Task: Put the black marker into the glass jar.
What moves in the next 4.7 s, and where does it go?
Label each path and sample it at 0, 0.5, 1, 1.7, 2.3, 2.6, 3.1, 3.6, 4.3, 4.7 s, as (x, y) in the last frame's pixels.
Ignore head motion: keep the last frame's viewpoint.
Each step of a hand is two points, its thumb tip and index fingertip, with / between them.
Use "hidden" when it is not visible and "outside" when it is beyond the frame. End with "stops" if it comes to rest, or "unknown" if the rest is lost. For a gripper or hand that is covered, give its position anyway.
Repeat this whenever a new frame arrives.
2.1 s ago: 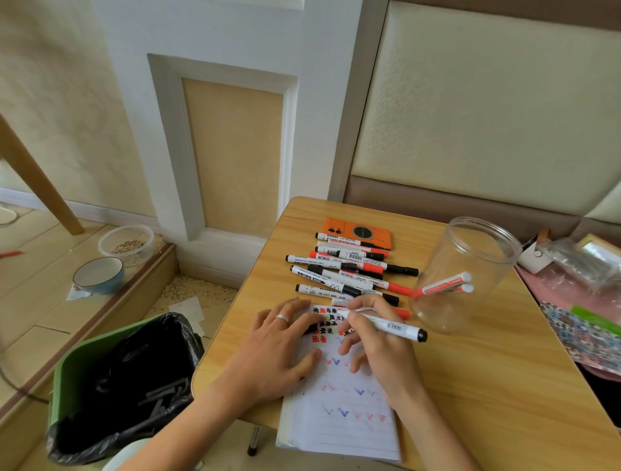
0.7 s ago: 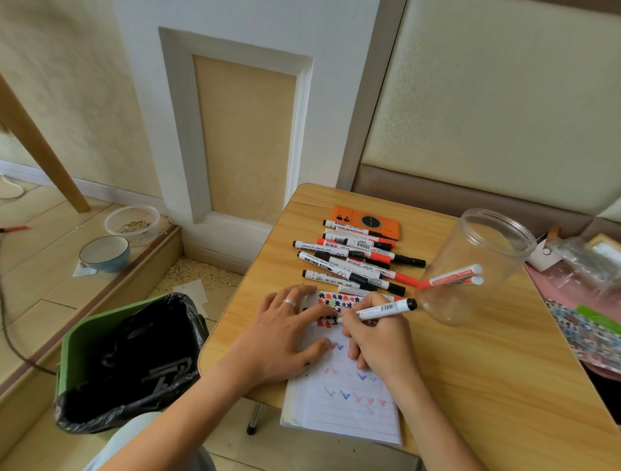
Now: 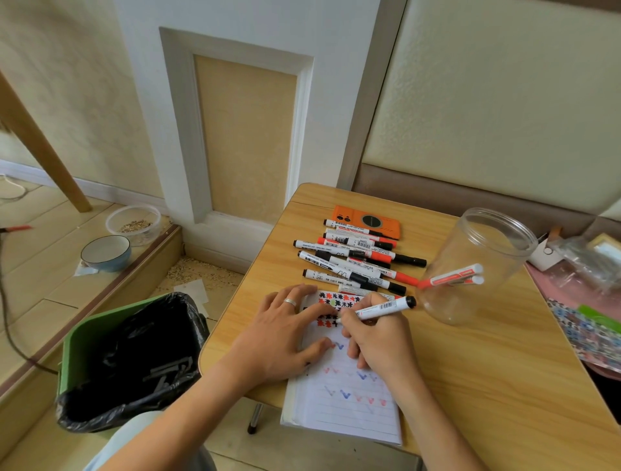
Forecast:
black marker with white barrel: (379, 310) (383, 311) (380, 311) (363, 313) (336, 310) (326, 313) (325, 314) (375, 289) (514, 211) (464, 264)
left hand: (331, 337)/(336, 306) (332, 339)/(337, 307) (322, 325)/(334, 309) (312, 320)/(323, 307) (314, 310)/(317, 303) (320, 320)/(324, 308) (316, 316)/(315, 313) (323, 328)/(327, 301) (327, 336)/(334, 311) (326, 334)/(333, 309)
right hand: (343, 308)/(352, 318) (348, 307)/(354, 317) (344, 312)/(351, 320) (325, 309)/(332, 317) (354, 300)/(350, 308) (338, 304)/(341, 316) (336, 303)/(342, 319) (394, 266)/(393, 275) (543, 189)/(549, 187) (489, 212)/(478, 221)

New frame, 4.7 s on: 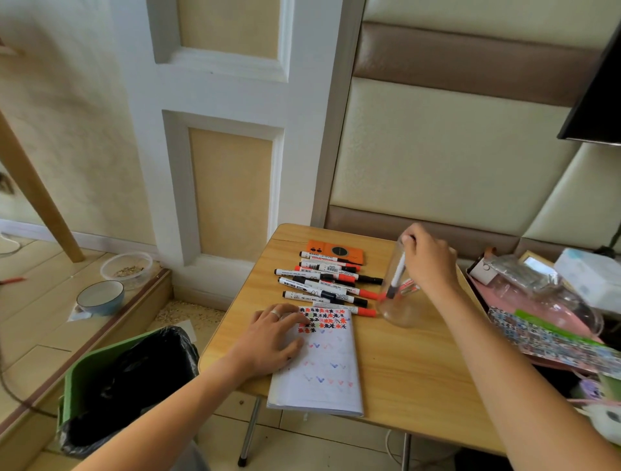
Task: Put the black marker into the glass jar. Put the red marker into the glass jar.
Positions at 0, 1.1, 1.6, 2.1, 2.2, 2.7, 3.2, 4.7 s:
black marker with white barrel: (399, 272) (396, 285) stops
red marker with white barrel: (349, 309) (342, 307) (331, 306) (314, 321) (314, 324) (301, 325) (309, 321) (348, 310)
left hand: (302, 338)/(308, 319) (301, 341)/(311, 325) (307, 332)/(307, 324) (298, 317)/(298, 324) (299, 318)/(295, 328) (290, 318)/(288, 329) (291, 314)/(290, 323) (311, 344)/(312, 317)
right hand: (414, 233)/(408, 241) (361, 309)/(351, 303) (319, 317)/(325, 311) (319, 310)/(322, 316) (304, 325)/(308, 320) (290, 325)/(297, 321) (295, 320)/(317, 327) (323, 308)/(327, 316)

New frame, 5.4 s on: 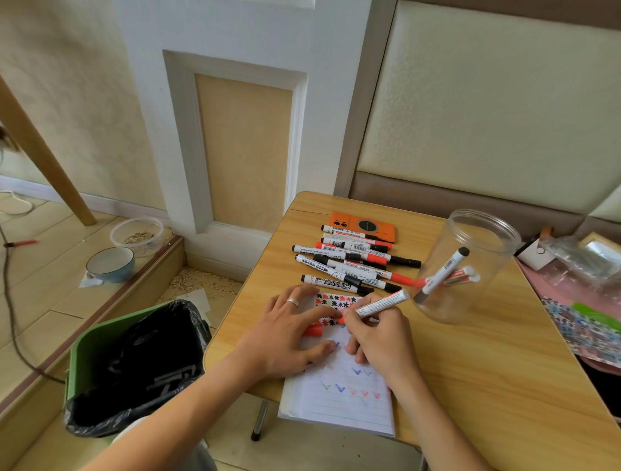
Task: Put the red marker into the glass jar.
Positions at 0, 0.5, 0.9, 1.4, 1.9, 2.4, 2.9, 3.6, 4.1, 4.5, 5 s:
red marker with white barrel: (376, 307) (378, 306) (378, 306) (375, 305) (379, 305) (375, 306) (369, 307) (345, 314) (333, 327) (332, 327) (329, 333)
left hand: (334, 342)/(339, 311) (334, 342)/(339, 310) (335, 342)/(339, 310) (335, 341)/(339, 308) (334, 341)/(339, 309) (327, 337)/(327, 309) (311, 329)/(316, 317) (309, 314)/(319, 310) (329, 328)/(329, 322) (329, 330)/(325, 326) (326, 325)/(319, 332)
right hand: (346, 308)/(352, 317) (348, 306)/(353, 316) (347, 310)/(353, 317) (347, 307)/(350, 316) (351, 306)/(355, 316) (344, 310)/(350, 321) (340, 304)/(343, 316) (351, 301)/(361, 304) (325, 331)/(332, 324) (329, 321)/(333, 330) (329, 317)/(335, 343)

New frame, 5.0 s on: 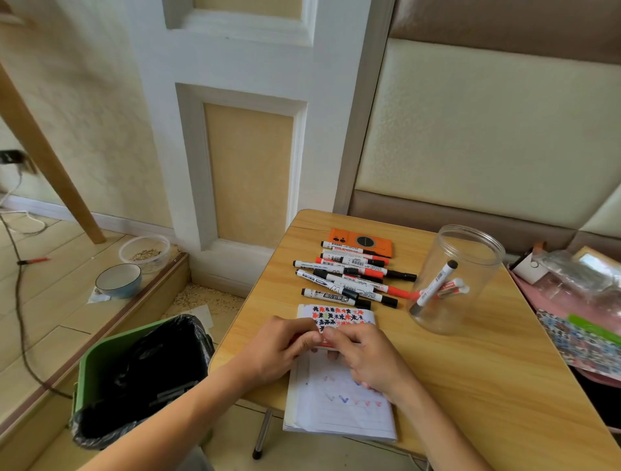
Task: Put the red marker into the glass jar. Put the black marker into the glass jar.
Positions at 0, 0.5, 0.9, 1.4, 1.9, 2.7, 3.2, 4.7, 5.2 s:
red marker with white barrel: (328, 344) (351, 307) (474, 215) (437, 269) (435, 277) (432, 288) stops
black marker with white barrel: (327, 285) (327, 285) (327, 285) (327, 285) (327, 285) (322, 266) (346, 307) (319, 333) (364, 329)
left hand: (325, 334)/(318, 342) (329, 344)/(324, 317) (327, 343)/(329, 320) (327, 341)/(331, 319) (324, 343)/(330, 317) (325, 347)/(331, 322) (316, 329)/(320, 325) (308, 327)/(305, 337) (319, 341)/(326, 329)
right hand: (327, 327)/(333, 353) (365, 301)/(367, 294) (498, 189)/(496, 182) (453, 229)/(448, 238) (407, 253)/(397, 247) (336, 285)/(336, 273) (327, 311)/(330, 310) (312, 333)/(325, 334) (355, 309)/(356, 295)

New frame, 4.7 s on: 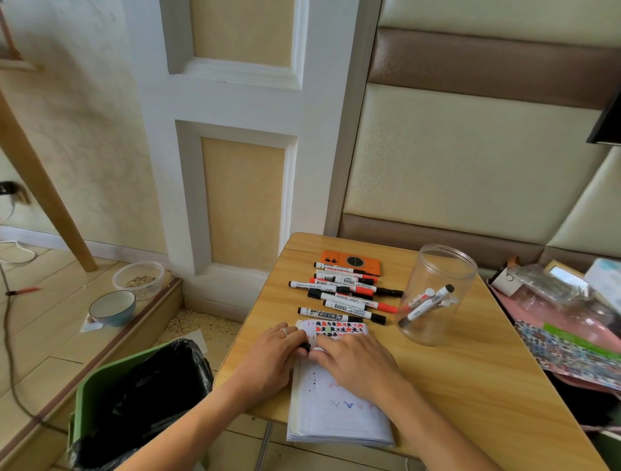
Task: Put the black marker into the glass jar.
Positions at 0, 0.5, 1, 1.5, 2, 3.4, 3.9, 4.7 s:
black marker with white barrel: (316, 348) (358, 342) (352, 345) (375, 328) stops
left hand: (306, 342)/(303, 352) (317, 355)/(323, 344) (323, 368)/(326, 338) (321, 367)/(332, 338) (320, 366)/(334, 335) (319, 367)/(332, 337) (320, 367)/(332, 336) (314, 364)/(324, 334)
right hand: (310, 347)/(322, 349) (349, 324)/(349, 310) (349, 328)/(343, 324) (353, 326)/(353, 327) (346, 334)/(353, 341) stops

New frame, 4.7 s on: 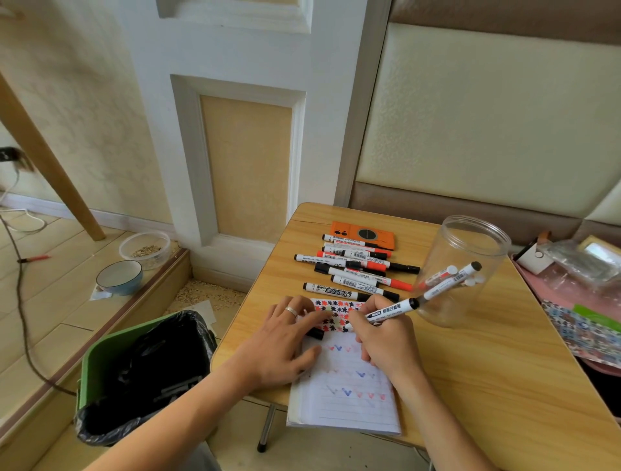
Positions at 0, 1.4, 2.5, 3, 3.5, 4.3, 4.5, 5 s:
black marker with white barrel: (385, 313) (346, 323) (337, 323) (465, 204) (448, 252) (433, 271) stops
left hand: (318, 344)/(330, 312) (309, 322)/(315, 323) (323, 339)/(318, 318) (321, 333)/(331, 316) (323, 342)/(331, 317) (322, 340)/(330, 316) (320, 341)/(332, 325) (323, 335)/(324, 309)
right hand: (353, 313)/(361, 322) (359, 304)/(361, 310) (349, 326)/(347, 317) (487, 193)/(500, 170) (469, 218)/(460, 213) (354, 282)/(348, 280) (347, 287)/(341, 283) (340, 293)/(336, 286)

